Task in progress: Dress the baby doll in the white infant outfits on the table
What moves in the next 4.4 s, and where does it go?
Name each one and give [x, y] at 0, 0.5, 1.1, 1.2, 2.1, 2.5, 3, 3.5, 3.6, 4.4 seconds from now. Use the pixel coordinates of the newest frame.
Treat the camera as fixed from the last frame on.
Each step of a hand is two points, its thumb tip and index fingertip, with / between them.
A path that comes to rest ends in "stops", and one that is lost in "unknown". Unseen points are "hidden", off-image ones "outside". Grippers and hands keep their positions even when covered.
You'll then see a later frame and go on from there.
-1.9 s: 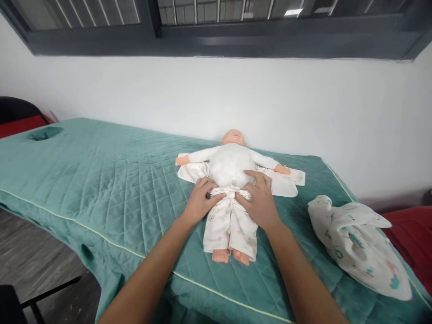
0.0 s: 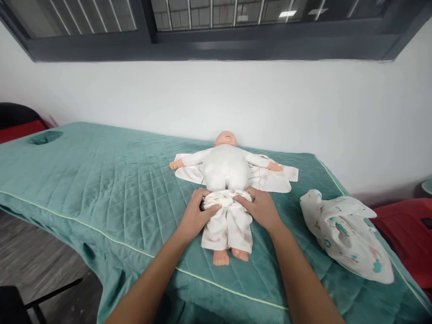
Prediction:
cream baby pants with pale print: [227, 220] [226, 215] [225, 204] [225, 204] [224, 210] [223, 212] [221, 215] [221, 231] [221, 232] outside
left hand: [219, 204]/[213, 199] [220, 194]/[214, 193] [220, 182]/[215, 181] [219, 182]/[215, 182] [214, 197]/[211, 197] [211, 195]/[210, 194] [214, 223]/[210, 203] [213, 241]/[213, 216] [210, 243]/[213, 219] [126, 308]/[187, 235]
right hand: [234, 196]/[246, 203] [235, 196]/[244, 203] [237, 189]/[238, 188] [237, 189]/[238, 188] [237, 192]/[239, 196] [234, 212]/[239, 216] [226, 238]/[235, 212] [229, 243]/[237, 226] [230, 245]/[238, 230] [284, 287]/[255, 249]

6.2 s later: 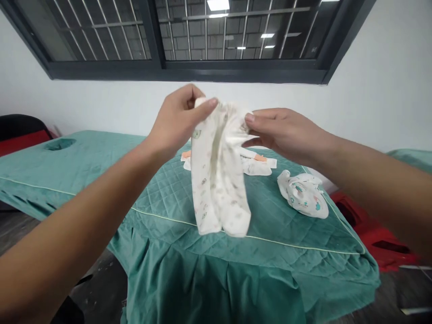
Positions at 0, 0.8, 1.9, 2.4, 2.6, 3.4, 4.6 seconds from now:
baby doll: [247, 154] [221, 157] [191, 141] [154, 140] [155, 143] [161, 148] [161, 148]
cream baby pants with pale print: [219, 171] [199, 197] [197, 173] [197, 173] [197, 173] [206, 196] [237, 177]
cream baby top with pale print: [257, 167] [257, 167] [257, 167] [257, 167] [257, 167] [216, 160] [274, 177]
left hand: [219, 100]/[209, 110] [196, 171]/[194, 161] [186, 137]/[192, 142] [151, 142]/[156, 148] [149, 145]/[151, 148] [216, 185]/[227, 176] [218, 155]/[222, 151]
right hand: [244, 116]/[239, 134] [226, 158]/[231, 145] [200, 128]/[207, 133] unknown

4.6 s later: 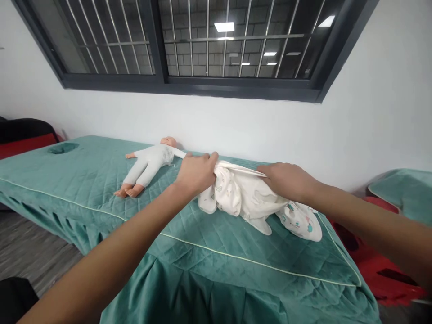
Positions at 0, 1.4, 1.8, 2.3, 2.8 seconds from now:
cream baby pants with pale print: [224, 191] [218, 169] [211, 161] [231, 179] [204, 171]
cream baby top with pale print: [255, 196] [214, 204] [215, 193] [223, 203] [210, 200]
left hand: [206, 169]/[210, 165] [215, 179]/[213, 170] [201, 166]/[201, 160] [221, 192]/[224, 174] [209, 180]/[201, 165]
right hand: [264, 177]/[262, 181] [216, 184]/[214, 171] [222, 194]/[220, 195] [235, 177]/[225, 173] [215, 182]/[211, 168]

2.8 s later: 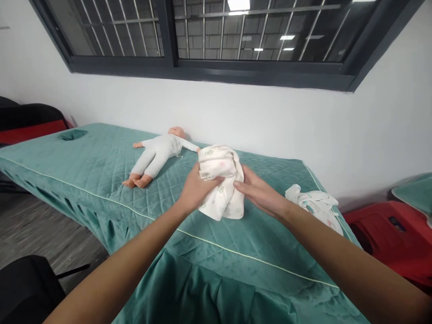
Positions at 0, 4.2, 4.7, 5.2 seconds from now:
cream baby pants with pale print: [219, 166] outside hidden hidden
cream baby top with pale print: [223, 198] outside hidden hidden

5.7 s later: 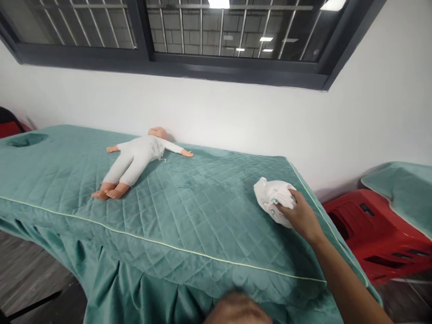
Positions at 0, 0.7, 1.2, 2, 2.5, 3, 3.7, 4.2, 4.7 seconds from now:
white baby top with teal print: [275, 200] [211, 180] [221, 189] [212, 223] [217, 215] [221, 210] stops
white baby pants with teal print: hidden hidden hidden [235, 191] [244, 175] [297, 200] [307, 206] stops
left hand: [265, 321]/[270, 318] [203, 178]/[202, 177] [192, 183]/[195, 185] [218, 196]/[215, 193] [200, 179]/[205, 180] [211, 189]/[209, 185] [207, 187]/[206, 185] stops
right hand: [276, 202]/[284, 189] [232, 195]/[228, 193] [258, 182]/[253, 188] [245, 204]/[249, 188] [246, 173]/[246, 168] [304, 203]/[298, 189] [307, 203]/[312, 205] unknown

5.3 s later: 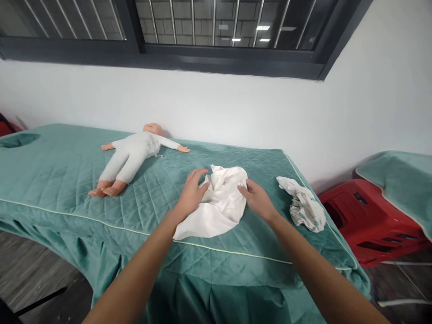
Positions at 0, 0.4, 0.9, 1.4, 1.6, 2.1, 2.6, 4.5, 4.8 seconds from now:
white baby top with teal print: [217, 202] [234, 212] [243, 178] [226, 201] [218, 206] [217, 205] [220, 186] [221, 172] [222, 173]
left hand: [211, 183]/[211, 172] [231, 165]/[240, 158] [190, 145]/[197, 141] [182, 160]/[182, 157] [194, 182]/[195, 178] [205, 181]/[201, 174] [209, 167]/[203, 159] [198, 158]/[203, 154] [173, 166]/[179, 156]
right hand: [237, 185]/[241, 191] [233, 164]/[230, 169] [285, 158]/[267, 153] unknown

